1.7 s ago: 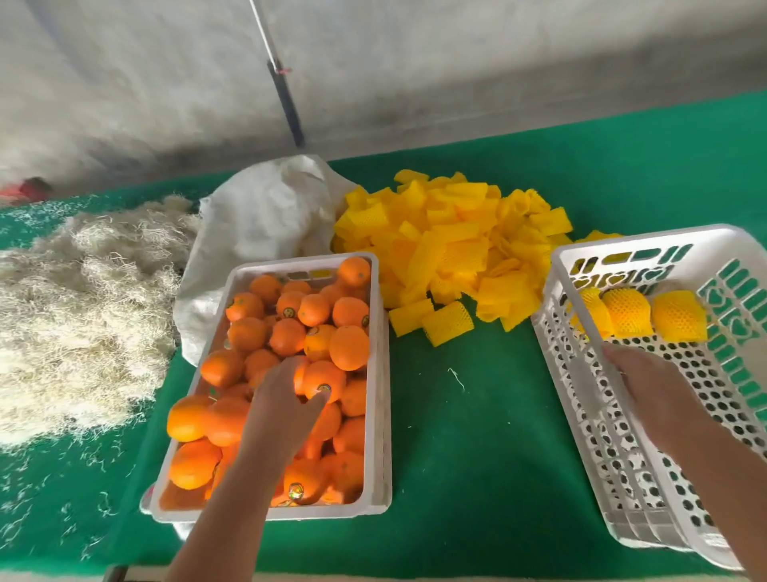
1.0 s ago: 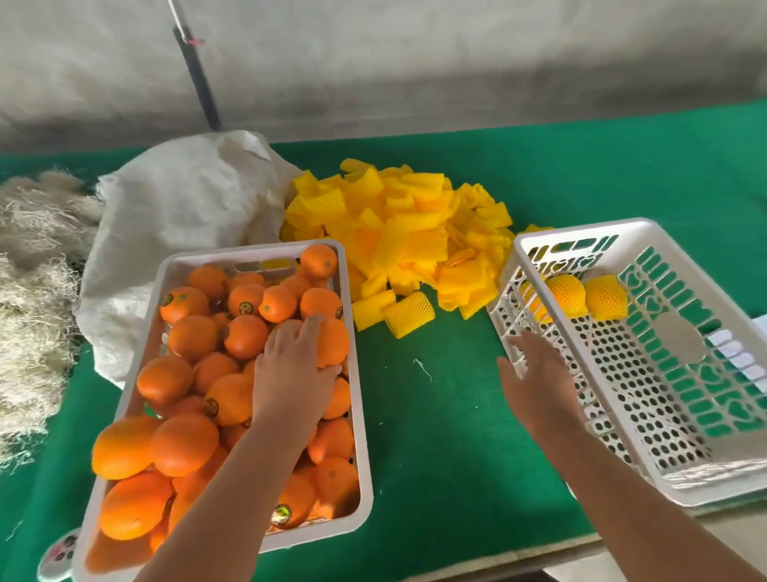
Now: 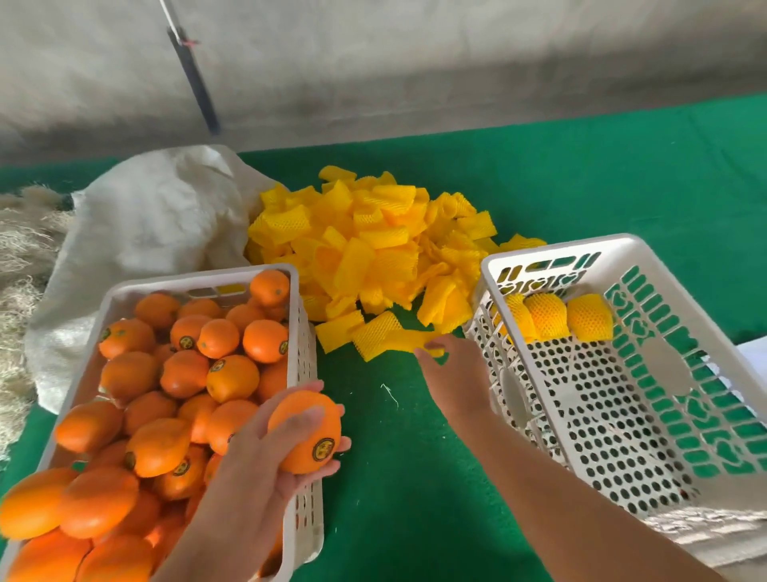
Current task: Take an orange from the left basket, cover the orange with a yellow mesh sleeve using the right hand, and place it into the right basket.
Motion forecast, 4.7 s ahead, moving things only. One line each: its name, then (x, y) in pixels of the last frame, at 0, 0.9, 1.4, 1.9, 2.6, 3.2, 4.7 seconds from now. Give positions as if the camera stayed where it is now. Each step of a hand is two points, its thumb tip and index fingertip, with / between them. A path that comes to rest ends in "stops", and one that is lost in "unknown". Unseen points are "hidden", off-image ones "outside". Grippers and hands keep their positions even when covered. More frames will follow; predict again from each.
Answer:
orange: (304, 431) (334, 512) (460, 561) (447, 516) (416, 486) (444, 488) (448, 492)
yellow mesh sleeve: (407, 342) (409, 442) (512, 493) (533, 480) (514, 501) (492, 491) (492, 483)
left hand: (321, 403)/(324, 379) (372, 516)/(363, 440) (512, 571)/(467, 479) (467, 515)/(431, 439) (413, 485)/(403, 428) (461, 478)/(427, 434) (491, 542)/(444, 453)
right hand: (417, 345)/(424, 343) (458, 442)/(424, 427) (539, 487)/(491, 469) (584, 484)/(523, 456) (551, 501)/(481, 445) outside/(474, 512) (494, 490)/(469, 463)

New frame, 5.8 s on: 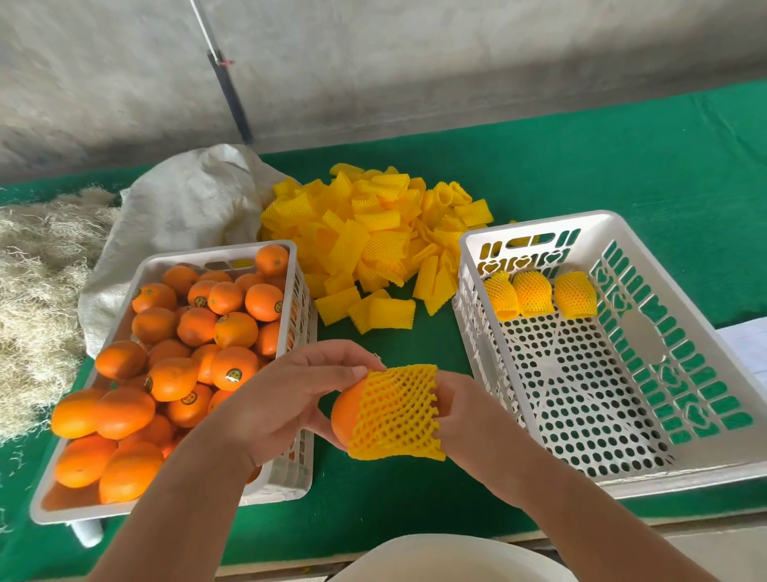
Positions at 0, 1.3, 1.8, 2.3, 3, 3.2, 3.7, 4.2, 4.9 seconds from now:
orange: (367, 414) (396, 398) (419, 383) (390, 400) (405, 372) (405, 374) (441, 377) (504, 303) (494, 313)
yellow mesh sleeve: (397, 413) (413, 400) (440, 384) (406, 399) (419, 370) (420, 372) (450, 380) (504, 303) (494, 312)
left hand: (362, 364)/(381, 371) (363, 340)/(378, 354) (382, 361)/(406, 345) (350, 351)/(372, 364) (373, 339)/(391, 315) (446, 413)/(417, 333) (463, 379)/(429, 334) (341, 384)/(348, 388) (304, 419)/(317, 419)
right hand: (387, 417)/(379, 396) (426, 419)/(402, 377) (435, 396)/(418, 356) (415, 415)/(400, 380) (435, 377)/(432, 343) (439, 369)/(425, 350) (445, 418)/(439, 329) (500, 295)/(521, 300) (481, 311)/(509, 306)

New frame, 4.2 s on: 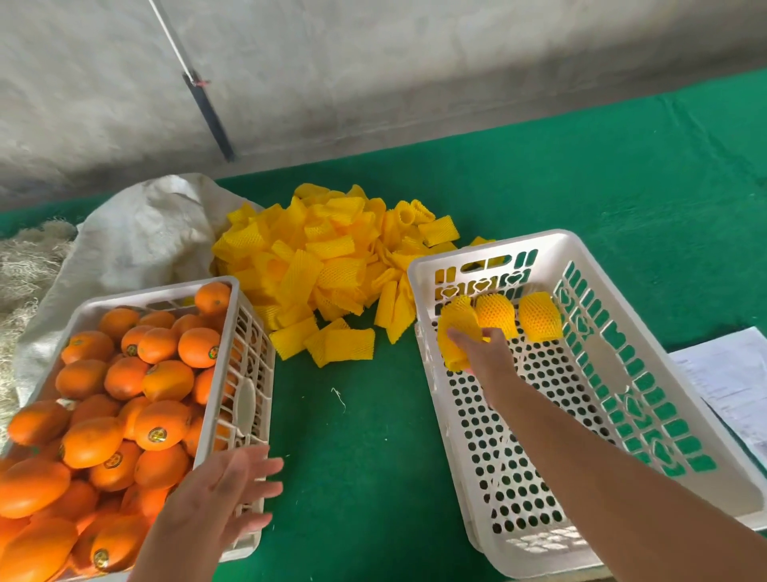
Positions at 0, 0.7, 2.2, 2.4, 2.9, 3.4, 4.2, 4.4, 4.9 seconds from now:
orange: (162, 425) (162, 425) (163, 471) (155, 463) (169, 444) (247, 474) (245, 548) (236, 551) outside
yellow mesh sleeve: (349, 344) (349, 344) (349, 344) (343, 338) (333, 371) (366, 438) (373, 509) (385, 477) (361, 503)
left hand: (244, 459)/(265, 454) (211, 496)/(230, 491) (135, 457)/(167, 444) (153, 447)/(169, 438) (206, 472)/(172, 401) (251, 502)/(267, 436) outside/(279, 475) outside/(269, 476) outside/(318, 505)
right hand: (449, 328)/(476, 329) (436, 342)/(468, 333) (328, 369)/(330, 346) (342, 359)/(326, 335) (332, 356)/(334, 349) (392, 452)/(377, 419) (385, 474)/(373, 469) (387, 461)/(373, 464) (369, 475)/(367, 480)

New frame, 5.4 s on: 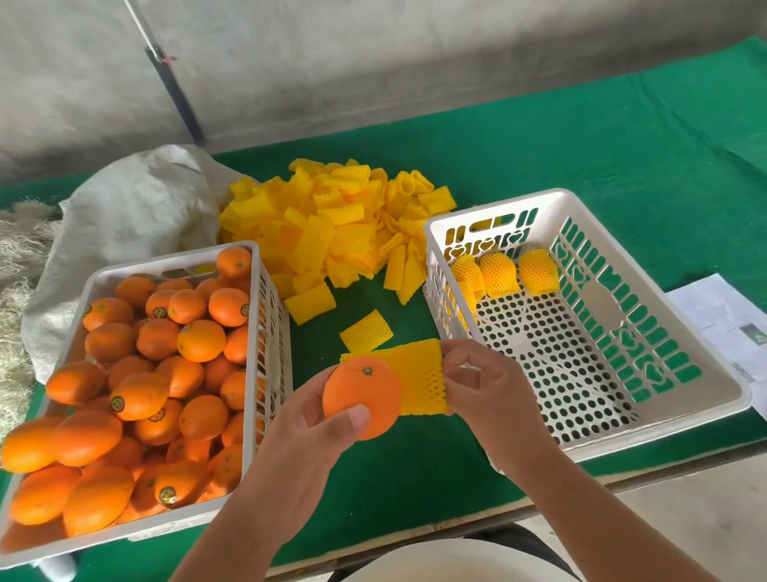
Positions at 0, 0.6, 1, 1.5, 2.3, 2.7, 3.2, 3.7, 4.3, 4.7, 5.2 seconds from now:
orange: (361, 397) (354, 419) (317, 397) (312, 400) (308, 418) (307, 412) (309, 415) (316, 421) (347, 417) (362, 391) (374, 389)
yellow mesh sleeve: (405, 377) (415, 391) (418, 385) (398, 406) (374, 426) (382, 418) (385, 415) (382, 407) (388, 426) (393, 409) (395, 394)
left hand: (369, 425)/(365, 361) (353, 446)/(369, 376) (324, 413)/(334, 361) (341, 435)/(319, 354) (343, 465)/(327, 375) (337, 456)/(328, 380) (314, 429)/(330, 384) (313, 438)/(347, 396) (351, 407)/(319, 405) (356, 402)/(346, 413) (328, 379)/(337, 400)
right hand: (423, 383)/(435, 383) (426, 394)/(425, 406) (427, 392)/(437, 405) (400, 417)/(389, 422) (380, 426)/(365, 404) (427, 441)/(414, 401) (393, 438)/(375, 429) (391, 415)/(392, 412) (407, 436)/(392, 422) (370, 413)/(357, 404) (398, 408)/(386, 352)

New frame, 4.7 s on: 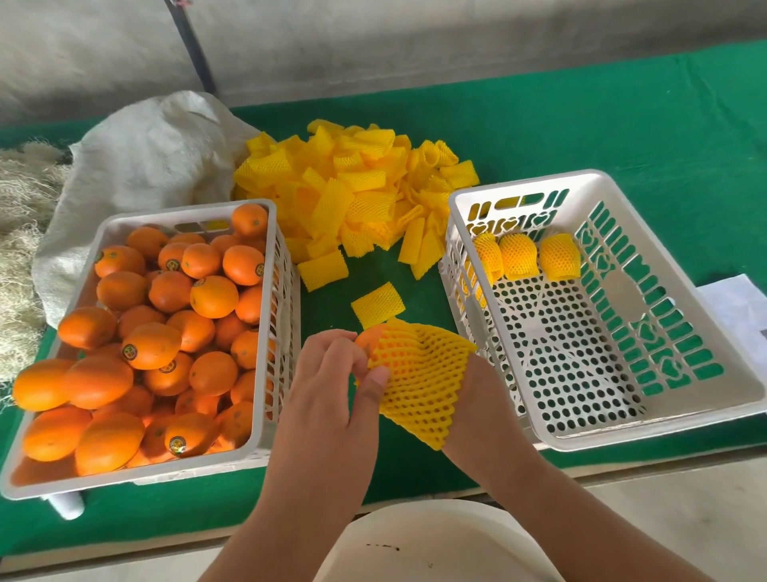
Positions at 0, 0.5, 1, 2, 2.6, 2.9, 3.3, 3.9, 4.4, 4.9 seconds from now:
orange: (387, 358) (398, 357) (402, 334) (413, 349) (408, 358) (394, 364) (383, 351) (393, 353) (387, 362) (388, 363)
yellow mesh sleeve: (419, 378) (421, 364) (439, 347) (447, 366) (440, 379) (414, 386) (405, 374) (418, 374) (409, 380) (402, 375)
left hand: (380, 368)/(368, 378) (354, 342)/(361, 364) (410, 350)/(392, 350) (417, 392)/(394, 382) (396, 396)/(383, 397) (342, 371)/(354, 381) (336, 364)/(341, 378) (363, 368)/(344, 376) (359, 354)/(365, 364) (338, 334)/(343, 370)
right hand: (393, 380)/(383, 370) (423, 378)/(410, 321) (430, 349)/(398, 338) (452, 360)/(416, 350) (427, 406)/(422, 384) (429, 399)/(412, 407) (417, 397)/(416, 364) (415, 409)/(433, 342) (416, 408)/(419, 367) (405, 409)/(428, 344)

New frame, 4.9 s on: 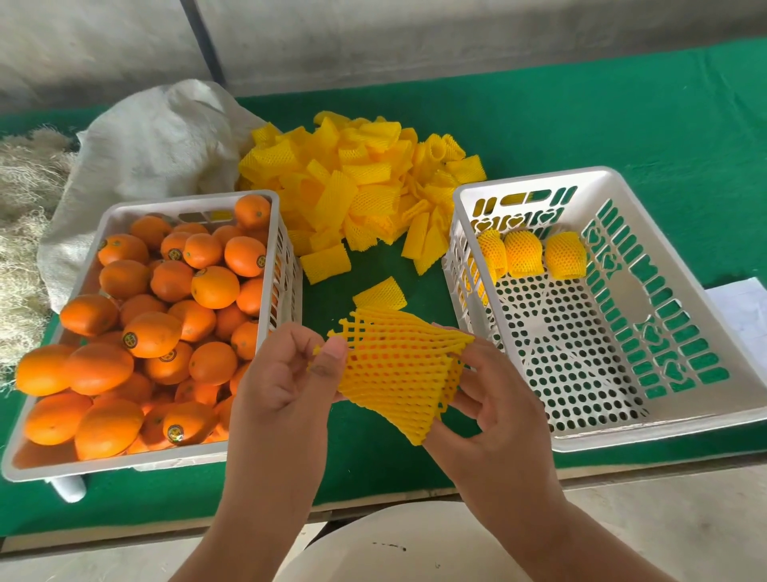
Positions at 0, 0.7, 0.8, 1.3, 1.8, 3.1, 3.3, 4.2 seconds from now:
orange: (383, 358) (386, 377) (393, 378) (488, 372) (521, 295) (500, 291) stops
yellow mesh sleeve: (398, 370) (400, 382) (404, 382) (488, 372) (521, 297) (500, 291) stops
orange: (151, 335) (151, 335) (151, 335) (151, 335) (151, 335) (151, 335) (142, 331) (195, 334)
left hand: (333, 326)/(338, 363) (400, 388)/(383, 334) (408, 374)/(385, 331) (517, 355)/(468, 321) (425, 401)/(418, 401) (211, 321)/(205, 311) (197, 319)/(175, 291) (157, 306)/(180, 304)
right hand: (399, 404)/(425, 339) (418, 413)/(433, 329) (444, 395)/(431, 333) (480, 407)/(476, 327) (513, 292)/(530, 291) (462, 319)/(488, 290) (456, 328)/(481, 300) (378, 335)/(389, 316)

